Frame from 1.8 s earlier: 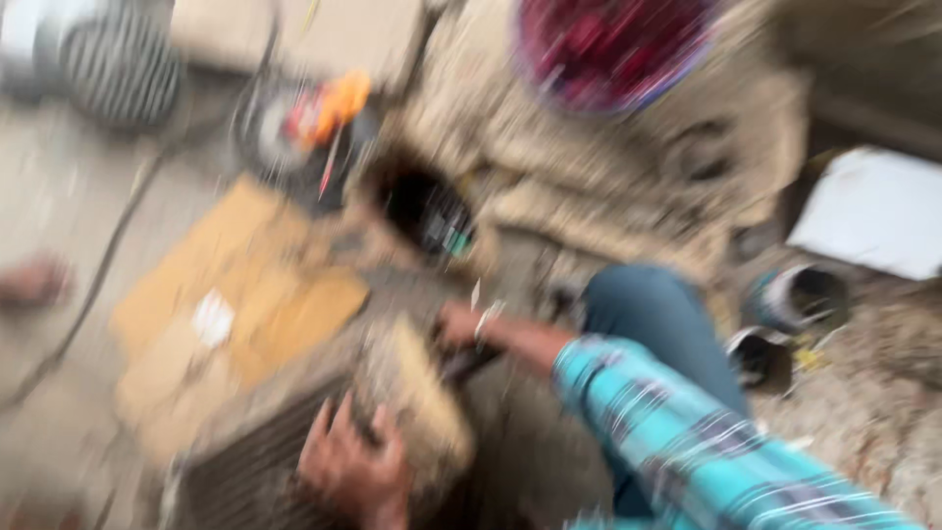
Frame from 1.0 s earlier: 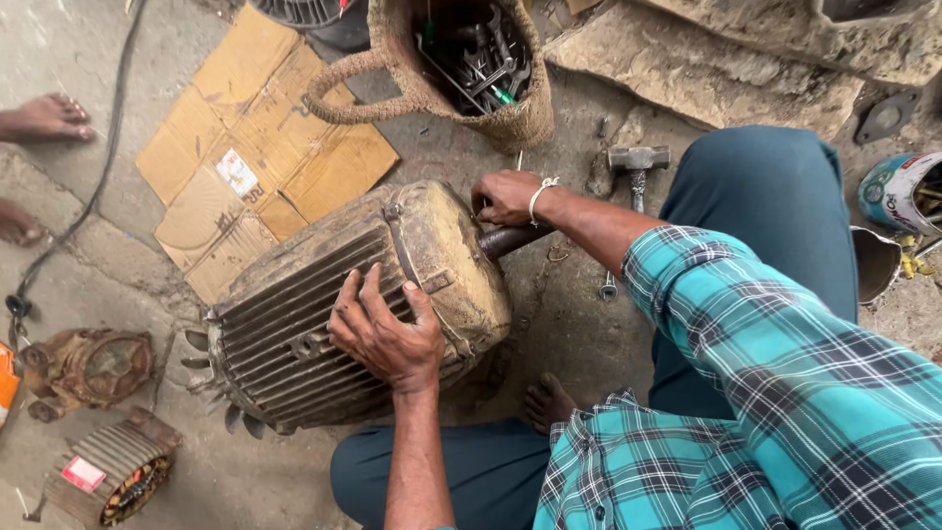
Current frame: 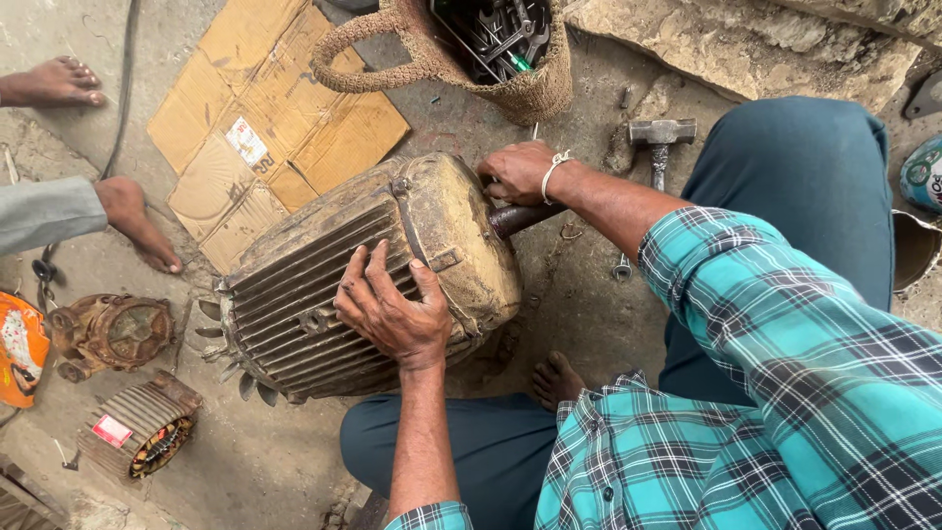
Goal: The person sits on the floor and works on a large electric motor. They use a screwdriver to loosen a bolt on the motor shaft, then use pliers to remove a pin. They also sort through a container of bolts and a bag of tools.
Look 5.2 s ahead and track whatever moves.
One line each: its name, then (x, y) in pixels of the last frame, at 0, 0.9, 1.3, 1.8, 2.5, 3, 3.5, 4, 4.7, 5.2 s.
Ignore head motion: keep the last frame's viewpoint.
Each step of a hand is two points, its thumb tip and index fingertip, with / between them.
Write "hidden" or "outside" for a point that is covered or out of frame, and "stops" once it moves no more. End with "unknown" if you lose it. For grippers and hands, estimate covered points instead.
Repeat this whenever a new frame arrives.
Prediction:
metal-handled hammer: (659, 155) (659, 155) (659, 155) (659, 155) (659, 155) (659, 155) (659, 155) (674, 158) (548, 211) (740, 131)
long thin bolt: hidden (466, 157) (448, 178) (446, 191) (446, 176) (433, 200) (419, 224) (406, 249) (397, 252) (391, 254)
left hand: (413, 262)/(381, 246) (412, 258)/(379, 242) (409, 258)/(376, 241) (413, 259)/(379, 241) (408, 258)/(375, 240) (414, 255)/(373, 236) (417, 254)/(402, 241) (411, 252)/(396, 244) (401, 254)/(384, 247) (396, 258)/(384, 251)
right hand: (488, 194)/(490, 183) (485, 149)/(493, 163) (466, 168)/(483, 188) (465, 185)/(472, 170) (468, 167)/(477, 157) (467, 171)/(483, 169) (569, 130)/(580, 130) (662, 172)/(689, 160) (555, 198)/(554, 206) (702, 142)/(689, 163)

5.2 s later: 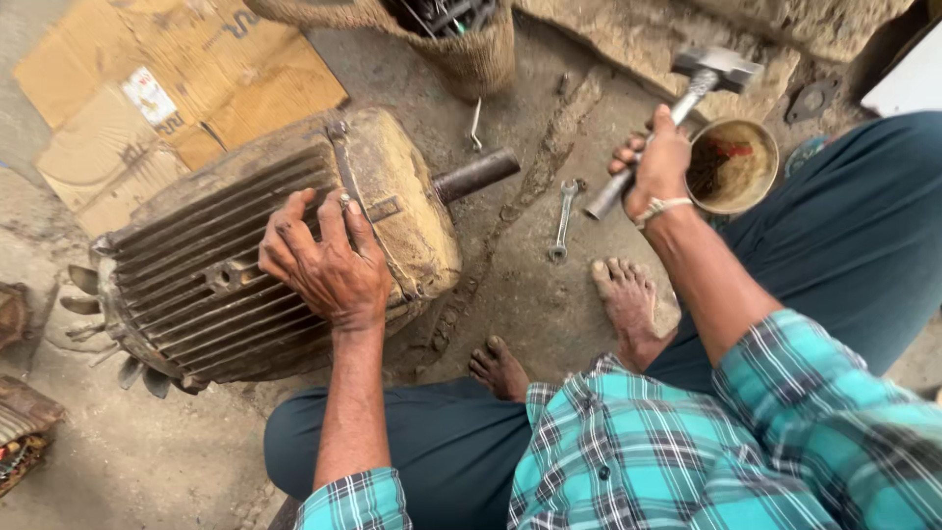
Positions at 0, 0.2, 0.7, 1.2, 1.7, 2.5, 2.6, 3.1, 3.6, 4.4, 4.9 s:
metal-handled hammer: (680, 112) (503, 245) (700, 156) (554, 240) (529, 212) stops
long thin bolt: (344, 200) (346, 200) (344, 203) (349, 202) (354, 200) (401, 131) (412, 135) (447, 149) (445, 149) hidden hidden
left hand: (351, 204)/(337, 198) (350, 199)/(340, 197) (351, 206)/(336, 199) (346, 205)/(333, 196) (353, 206)/(337, 193) (371, 200)/(332, 180) (371, 197)/(334, 179) stops
right hand: (647, 117)/(636, 137) (506, 253)/(508, 254) (646, 162)/(643, 177) (533, 241)/(539, 248) (504, 237)/(506, 222) (428, 135)/(435, 125) (456, 121)/(466, 112) (461, 145)/(468, 144) (453, 147)/(460, 143) (448, 145)/(444, 144) (440, 146)/(439, 139)

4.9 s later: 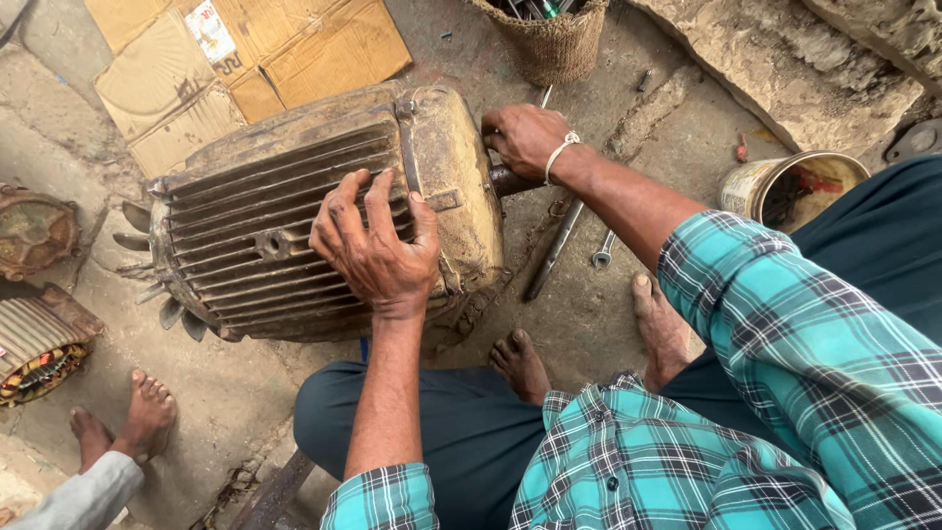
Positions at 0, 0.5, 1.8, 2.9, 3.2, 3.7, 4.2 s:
red-handled pliers: hidden hidden (782, 326) (879, 157) (592, 111) (545, 113) (544, 115)
left hand: (413, 196)/(385, 174) (409, 196)/(383, 173) (372, 212)/(363, 197) (392, 164)/(358, 149) (390, 162)/(361, 144) (404, 160)/(377, 145) (405, 162)/(380, 148)
right hand: (490, 144)/(489, 135) (487, 151)/(488, 143) outside (851, 198)/(850, 211) (648, 115)/(627, 96) (607, 123)/(569, 105) (613, 122)/(568, 107)

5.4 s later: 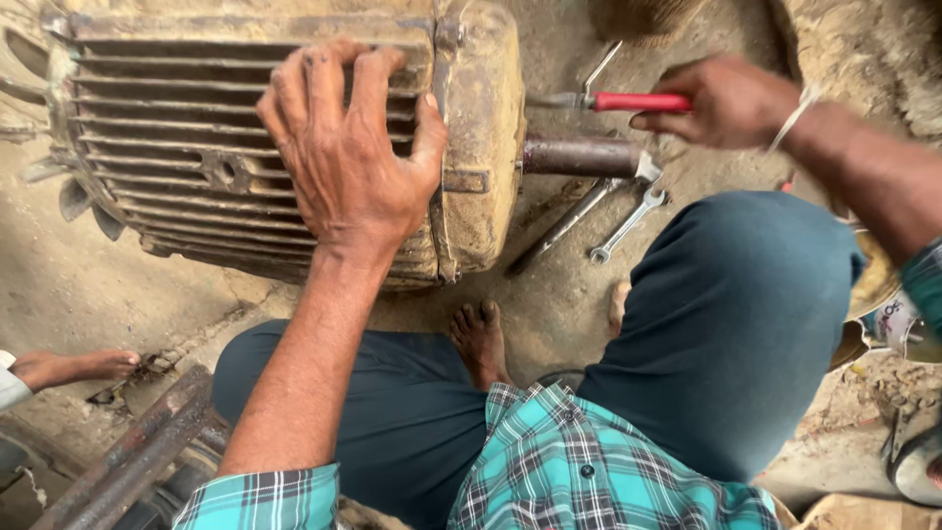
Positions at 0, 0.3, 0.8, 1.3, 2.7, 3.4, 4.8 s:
red-handled pliers: (606, 102) (610, 114) (610, 106) (606, 105) (690, 144) (866, 373) (702, 389)
long thin bolt: hidden hidden hidden hidden (580, 107) (845, 268) hidden
blue and white can of bolts: (901, 324) (901, 324) (901, 324) (901, 324) (901, 324) (901, 324) outside
left hand: (422, 107)/(395, 73) (423, 107)/(397, 74) (419, 103)/(391, 72) (424, 106)/(397, 76) (421, 105)/(390, 68) (394, 50)/(376, 11) (383, 13)/outside
right hand: (654, 124)/(667, 107) (655, 143)/(650, 131) (673, 133)/(638, 102) (679, 129)/(641, 106) (708, 172)/(723, 178) (838, 407)/(841, 398) (915, 390)/(922, 384)

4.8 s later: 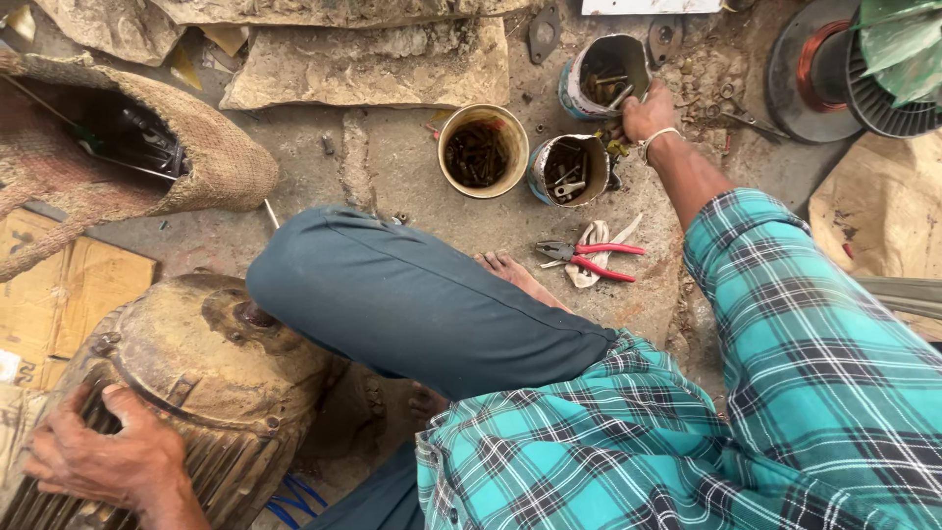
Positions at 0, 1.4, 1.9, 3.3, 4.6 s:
blue and white can of bolts: (605, 78) outside outside outside outside
left hand: (123, 412)/(104, 410) outside outside outside outside/(247, 529)
right hand: (634, 99)/(639, 86) (240, 505)/(168, 499) outside/(210, 508) (259, 479)/(201, 450) (270, 476)/(253, 464)

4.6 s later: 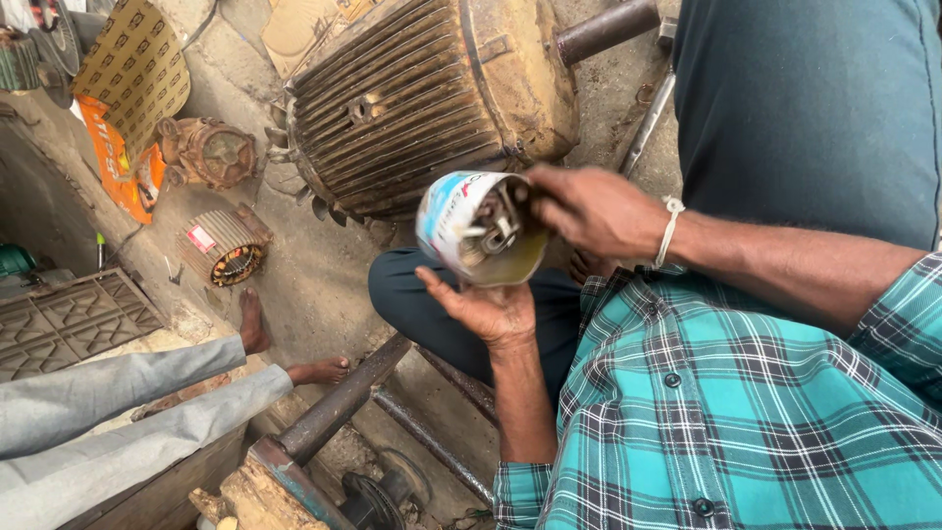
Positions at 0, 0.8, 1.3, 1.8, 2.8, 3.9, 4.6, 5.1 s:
blue and white can of bolts: (481, 228) (512, 218) (487, 233) (488, 240) (488, 243) (494, 240) (508, 228) outside
left hand: (422, 278)/(451, 229) (464, 260)/(482, 220) (443, 272)/(458, 225) (439, 270)/(461, 218) (436, 272)/(461, 218) (446, 266)/(471, 218) (442, 249)/(470, 201) (467, 176)/(475, 175)
right hand: (535, 207)/(521, 187) (544, 178)/(531, 155) (530, 226)/(510, 179) (530, 228)/(490, 181) (531, 227)/(496, 185) (513, 227)/(491, 211) (560, 204)/(539, 149) outside

